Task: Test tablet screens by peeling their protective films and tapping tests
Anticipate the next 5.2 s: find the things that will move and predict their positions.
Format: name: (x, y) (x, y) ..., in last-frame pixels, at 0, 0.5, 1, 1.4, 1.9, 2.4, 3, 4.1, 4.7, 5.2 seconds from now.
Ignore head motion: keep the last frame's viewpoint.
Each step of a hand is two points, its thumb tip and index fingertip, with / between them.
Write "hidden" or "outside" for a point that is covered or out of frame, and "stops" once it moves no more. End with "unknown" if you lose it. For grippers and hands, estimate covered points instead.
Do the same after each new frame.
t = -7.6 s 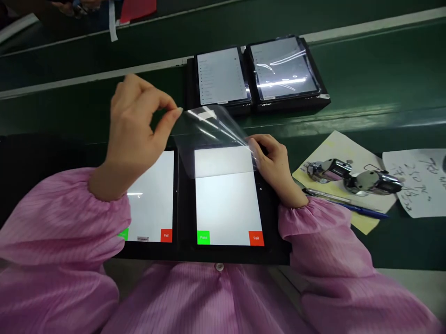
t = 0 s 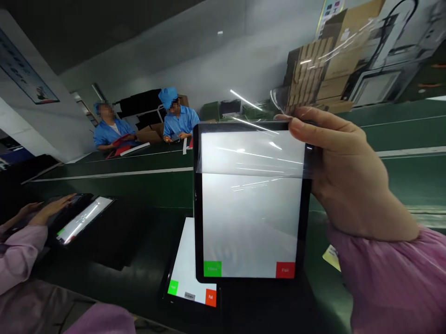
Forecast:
black tablet with white test screen: (251, 202) (231, 196) (239, 232) (239, 264) (243, 271) (246, 280) (255, 297) (239, 253) (245, 245) (247, 248)
clear protective film with label: (254, 125) (244, 109) (233, 156) (231, 198) (233, 205) (233, 211) (233, 214) (241, 199) (247, 198) (247, 201)
right hand: (281, 122)/(292, 111) (270, 110)/(285, 96) (246, 162)/(254, 153) (241, 205)/(247, 200) (243, 207)/(246, 204) (241, 213)/(244, 208) (239, 217)/(241, 214) (249, 196)/(249, 201) (257, 191)/(256, 196) (256, 192)/(255, 198)

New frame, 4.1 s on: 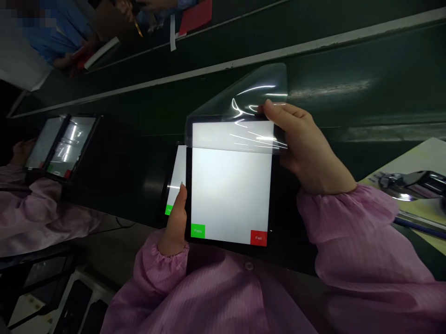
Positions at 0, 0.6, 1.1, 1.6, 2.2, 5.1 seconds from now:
black tablet with white test screen: (231, 182) (239, 174) (241, 176) (242, 177) (278, 191) (275, 198)
clear protective film with label: (242, 111) (253, 108) (254, 113) (253, 116) (285, 142) hidden
left hand: (182, 181)/(197, 176) (188, 176)/(198, 169) (191, 175)/(198, 169) (195, 173)/(209, 174) (221, 215)/(226, 192) unknown
right hand: (258, 102)/(256, 113) (277, 90)/(272, 100) (274, 94)/(270, 104) (270, 99)/(269, 110) (304, 127)/(306, 132) (360, 181)/(344, 175)

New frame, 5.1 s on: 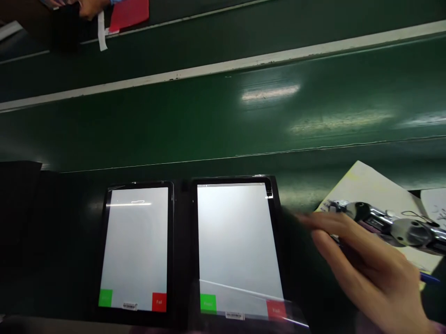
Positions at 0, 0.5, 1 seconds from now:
right hand: (318, 234)/(303, 226) (265, 210)/(271, 172) (270, 189)/(261, 175)

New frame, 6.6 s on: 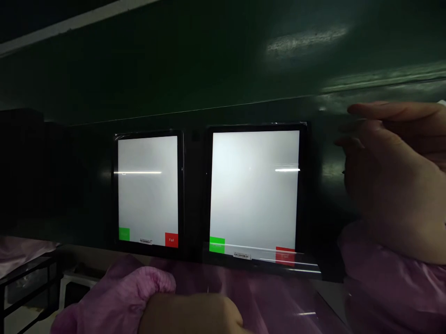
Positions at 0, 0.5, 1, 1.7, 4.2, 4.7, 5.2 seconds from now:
clear protective film with label: hidden hidden (230, 213) (267, 121) (298, 196) stops
clear protective film with label: (148, 190) (148, 190) (148, 190) (148, 190) hidden hidden (132, 180)

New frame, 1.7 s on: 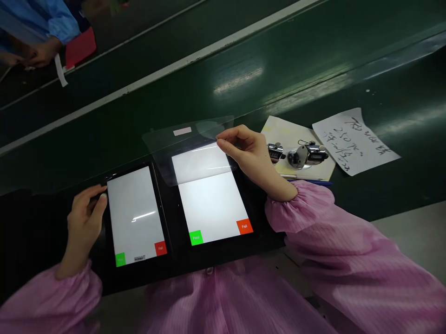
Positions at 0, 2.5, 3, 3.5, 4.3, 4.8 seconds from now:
clear protective film with label: (194, 151) (233, 193) stops
clear protective film with label: (136, 215) hidden hidden (113, 228) (116, 224) (118, 229)

